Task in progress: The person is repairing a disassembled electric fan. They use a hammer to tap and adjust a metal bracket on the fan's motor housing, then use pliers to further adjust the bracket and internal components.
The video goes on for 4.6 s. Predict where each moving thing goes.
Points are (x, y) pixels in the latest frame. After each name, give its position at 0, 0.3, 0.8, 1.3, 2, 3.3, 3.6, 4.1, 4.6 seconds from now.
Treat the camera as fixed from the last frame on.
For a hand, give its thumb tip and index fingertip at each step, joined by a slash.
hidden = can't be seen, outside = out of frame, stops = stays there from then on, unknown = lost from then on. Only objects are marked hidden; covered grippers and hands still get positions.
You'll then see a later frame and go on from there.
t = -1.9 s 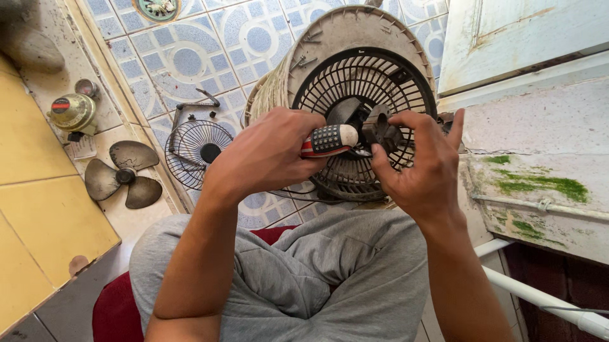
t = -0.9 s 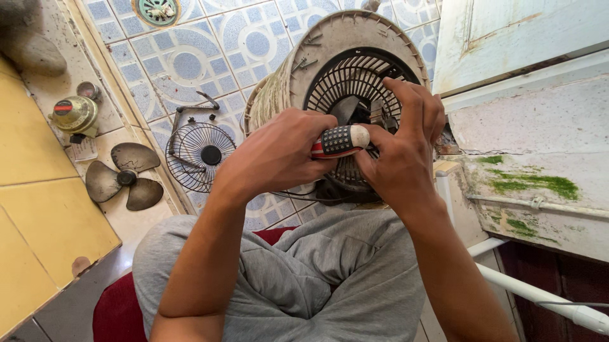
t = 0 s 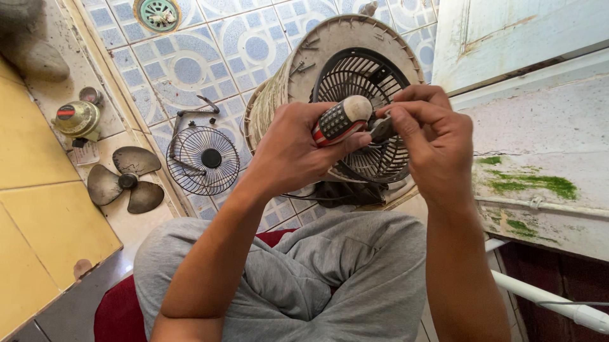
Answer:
screwdriver with American flag handle: (340, 122) (335, 115) (345, 116) (364, 132) (308, 121) (292, 126) stops
black plastic fan grille housing: (366, 112) (368, 114) (367, 112) (367, 114) (354, 118) (341, 120) stops
fan motor stator block: (383, 128) (384, 122) (381, 126) (382, 133) (356, 126) (349, 126) (347, 126) (353, 121) (353, 124)
small metal bearing bracket: (373, 123) (361, 124) (370, 119) hidden hidden (326, 118) stops
left hand: (368, 139)/(353, 137) (353, 135)/(344, 136) (337, 135)/(337, 116) (342, 141)/(352, 116) (319, 128)/(314, 112) (317, 132)/(312, 119) (315, 131)/(310, 123) (314, 133)/(311, 119) (316, 133)/(313, 119)
right hand: (395, 113)/(384, 113) (390, 134)/(404, 82) (367, 145)/(388, 102) (365, 149)/(386, 110) (343, 147)/(358, 107) (343, 145)/(348, 107) (347, 144)/(370, 86) (349, 136)/(362, 96) (347, 143)/(354, 106)

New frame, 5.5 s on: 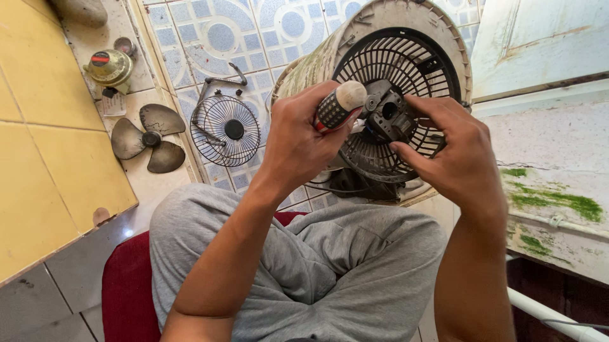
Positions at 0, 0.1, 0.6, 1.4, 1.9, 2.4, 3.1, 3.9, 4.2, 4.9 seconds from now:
screwdriver with American flag handle: (338, 105) (337, 106) (336, 109) (347, 117) (343, 118) stops
fan motor stator block: (391, 115) (391, 115) (393, 115) (403, 118) (391, 115) stops
small metal bearing bracket: (372, 101) (371, 101) (369, 100) (380, 107) (393, 113) (391, 111) (383, 117) (389, 113) stops
left hand: (355, 115)/(354, 101) (353, 115)/(351, 100) (353, 116)/(353, 93) (361, 128)/(365, 106) (355, 131)/(363, 105) (356, 133)/(363, 105) (355, 132)/(361, 106) (359, 134)/(363, 107) (357, 133)/(362, 107) (353, 136)/(360, 107)
right hand: (393, 149)/(405, 99) (392, 147)/(405, 99) (390, 143)/(410, 97) (373, 121)/(387, 88) (393, 123)/(401, 101) (387, 122)/(400, 99) (387, 136)/(394, 113) (374, 126)/(400, 95) (379, 130)/(403, 94) (373, 128)/(400, 90)

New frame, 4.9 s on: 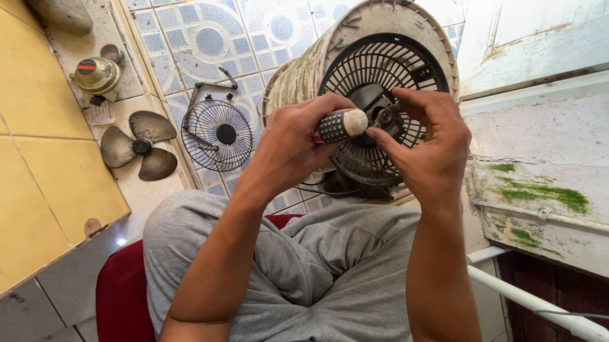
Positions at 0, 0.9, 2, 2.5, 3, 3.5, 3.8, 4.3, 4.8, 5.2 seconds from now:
screwdriver with American flag handle: (340, 125) (342, 126) (335, 119) (326, 109) (312, 102) (302, 75) (369, 6) (365, 47) (400, 80) (396, 82)
black plastic fan grille housing: (383, 106) (386, 105) (386, 106) (386, 106) (386, 106) (389, 112) (401, 110) (410, 111) (398, 115) (398, 109)
fan motor stator block: (384, 117) (386, 115) (389, 114) (389, 114) (389, 114) (396, 123) (404, 124) (429, 128) (442, 123) (443, 120)
small metal bearing bracket: (384, 118) (392, 117) (383, 134) (388, 131) (376, 120) (363, 99) (377, 104) (398, 113) (416, 120) (417, 119)
left hand: (350, 139)/(356, 111) (351, 137)/(356, 109) (378, 136)/(375, 109) (369, 128)/(372, 121) (356, 113)/(362, 108) (343, 85)/(349, 82) (399, 29)/(399, 32) (393, 70)/(393, 67) (415, 101)/(401, 107) (411, 109)/(409, 100)
right hand: (368, 131)/(394, 94) (375, 128)/(409, 95) (393, 154)/(408, 129) (423, 140)/(418, 120) (402, 128)/(412, 102) (376, 137)/(399, 96) (378, 134)/(401, 99) (399, 139)/(424, 107) (420, 144)/(436, 103) (419, 142)/(436, 100)

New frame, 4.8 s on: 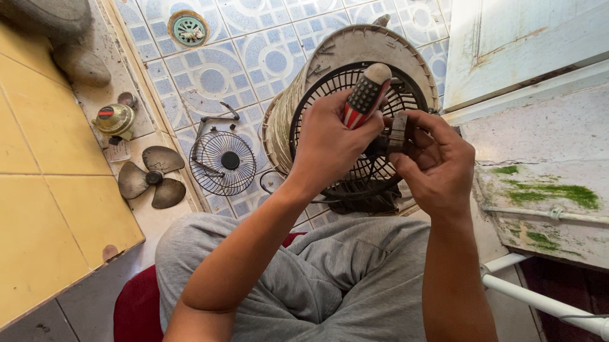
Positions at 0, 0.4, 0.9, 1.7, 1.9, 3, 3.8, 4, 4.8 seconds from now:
screwdriver with American flag handle: (364, 97) (362, 99) (364, 107) (375, 115) (375, 114) (373, 113) (358, 105) (356, 105) (365, 112)
small metal bearing bracket: (384, 131) (385, 130) (387, 131) (397, 137) (395, 138) (395, 137) (391, 133) (393, 133) (398, 133)
left hand: (379, 115)/(370, 120) (377, 121)/(376, 114) (384, 127)/(382, 120) (390, 135)/(377, 137) (391, 135)/(375, 136) (393, 132)/(381, 127) (385, 119)/(386, 114) (388, 117)/(388, 115) (393, 128)/(392, 131)
right hand: (395, 152)/(404, 114) (393, 151)/(403, 111) (395, 154)/(403, 114) (416, 157)/(408, 113) (412, 157)/(406, 113) (412, 154)/(404, 110) (404, 141)/(408, 110) (405, 136)/(406, 114) (409, 130)/(405, 124)

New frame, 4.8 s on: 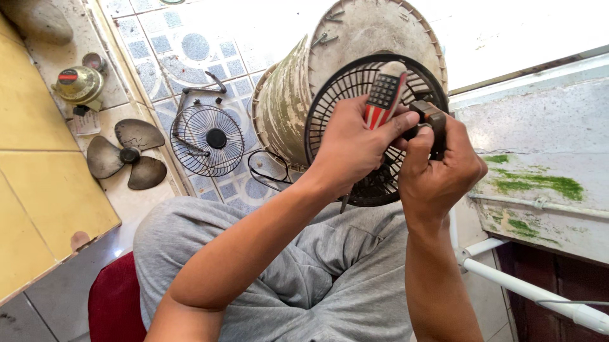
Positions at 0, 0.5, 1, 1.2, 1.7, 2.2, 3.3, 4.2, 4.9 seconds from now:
screwdriver with American flag handle: (383, 98) (372, 93) (372, 95) (374, 95) (380, 99) (382, 107) (376, 110) (373, 99) (364, 94)
black plastic fan grille housing: (375, 128) (365, 124) (365, 125) (365, 125) (369, 125) (372, 126) (369, 128) (386, 112) (406, 107)
fan motor stator block: (430, 125) (422, 120) (421, 119) (422, 120) (427, 120) (433, 121) (430, 134) (422, 130) (415, 132)
small metal bearing bracket: (417, 123) (414, 125) (413, 126) (414, 127) (418, 128) (420, 125) (415, 141) hidden hidden
left hand: (413, 118)/(410, 120) (407, 110)/(404, 114) (405, 109)/(403, 113) (406, 111)/(404, 114) (410, 119)/(408, 118) (413, 126)/(410, 111) (407, 118)/(398, 113) (425, 128)/(393, 108) (401, 121)/(382, 102)
right hand: (430, 122)/(425, 114) (429, 135)/(425, 107) (429, 138)/(429, 102) (427, 137)/(431, 101) (420, 131)/(429, 108) (433, 133)/(440, 104) (423, 152)/(438, 116) (392, 144)/(419, 110) (379, 142)/(475, 105)

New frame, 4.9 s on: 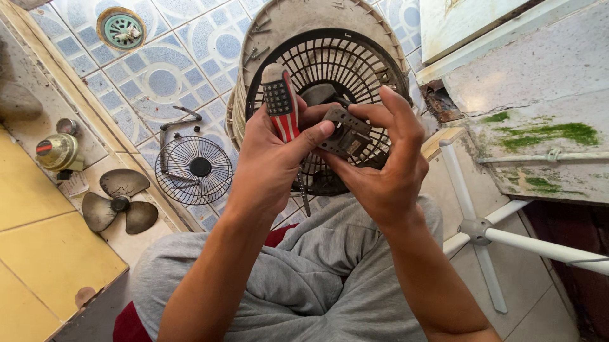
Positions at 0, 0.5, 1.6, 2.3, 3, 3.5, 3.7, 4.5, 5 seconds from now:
screwdriver with American flag handle: (282, 106) (280, 104) (283, 109) (300, 120) (308, 118) (307, 110) (299, 104) (294, 85) (329, 117)
black plastic fan grille housing: (328, 109) (324, 114) (326, 127) (321, 148) (313, 148) (318, 144) (318, 143) (329, 139) (328, 125)
fan motor stator block: (344, 132) (341, 131) (342, 145) (377, 139) (381, 132) (375, 134) (374, 133) (371, 141) (355, 143)
left hand: (326, 125)/(306, 109) (326, 121)/(307, 112) (333, 124)/(315, 118) (350, 144)/(330, 117) (346, 142)/(330, 114) (322, 129)/(312, 109) (313, 119)/(278, 68) (309, 121)/(284, 66) (331, 124)/(328, 94)
right hand: (318, 149)/(388, 93) (335, 152)/(376, 77) (355, 125)/(350, 94) (391, 120)/(362, 107) (387, 111)/(356, 99) (380, 111)/(350, 102) (381, 112)/(351, 99) (389, 120)/(372, 98) (376, 133)/(366, 103)

